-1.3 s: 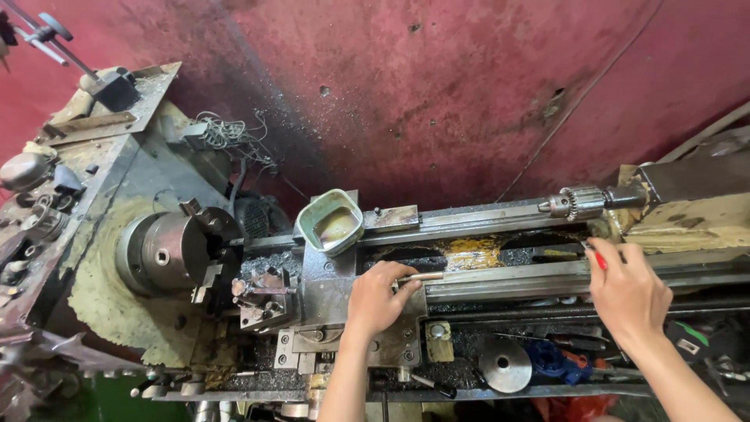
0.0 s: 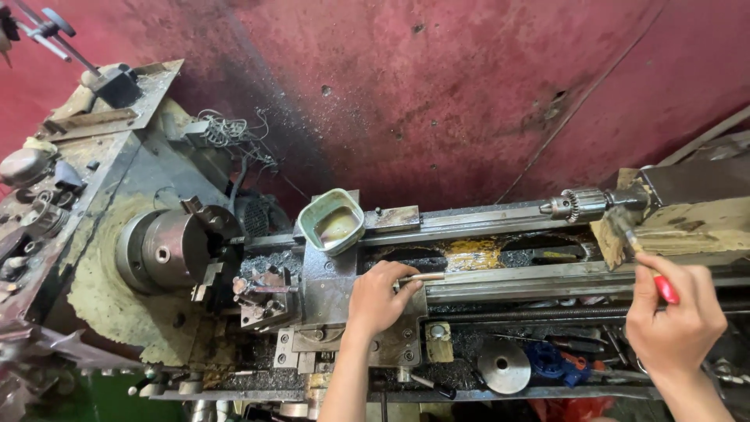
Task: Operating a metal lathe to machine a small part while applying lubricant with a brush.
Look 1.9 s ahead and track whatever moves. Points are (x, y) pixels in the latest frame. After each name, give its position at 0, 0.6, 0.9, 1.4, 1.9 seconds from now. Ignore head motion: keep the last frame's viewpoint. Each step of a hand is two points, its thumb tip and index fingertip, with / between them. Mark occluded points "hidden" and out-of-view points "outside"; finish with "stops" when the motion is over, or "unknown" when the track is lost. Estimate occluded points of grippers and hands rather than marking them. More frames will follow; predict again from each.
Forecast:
small red-handled hammer: (639, 250) (649, 236) (659, 221) (644, 237) (655, 218)
right hand: (645, 261)/(647, 255) (657, 239)/(654, 238) (670, 222)/(668, 220) (653, 245)/(657, 241) (673, 212)/(673, 209)

